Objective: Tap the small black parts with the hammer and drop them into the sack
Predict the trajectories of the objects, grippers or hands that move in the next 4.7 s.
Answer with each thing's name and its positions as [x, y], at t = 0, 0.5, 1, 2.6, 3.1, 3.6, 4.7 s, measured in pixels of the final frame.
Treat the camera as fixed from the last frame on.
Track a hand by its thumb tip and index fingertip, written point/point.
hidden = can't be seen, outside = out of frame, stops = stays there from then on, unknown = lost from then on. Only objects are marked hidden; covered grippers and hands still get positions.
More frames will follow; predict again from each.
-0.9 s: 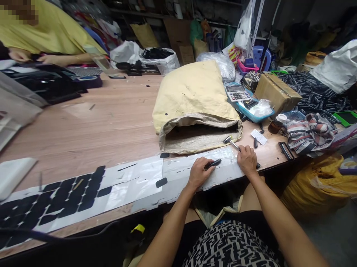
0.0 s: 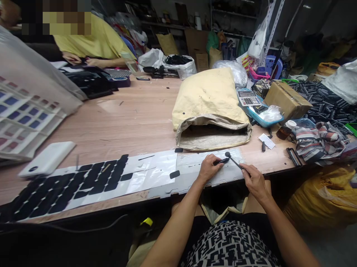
small metal hammer: [239, 166] [239, 167] [245, 152] [245, 150] [244, 151] [245, 151] [239, 163]
left hand: [222, 163]/[221, 162] [222, 163]/[221, 162] [222, 160]/[222, 160] [226, 190]/[224, 185] [198, 129]/[196, 130] [201, 132]/[199, 133] [222, 162]/[222, 159]
right hand: [245, 170]/[240, 164] [243, 172]/[238, 166] [250, 158]/[247, 153] [248, 155]/[247, 150] [248, 155]/[247, 150] [248, 156]/[247, 150] [243, 166]/[240, 161]

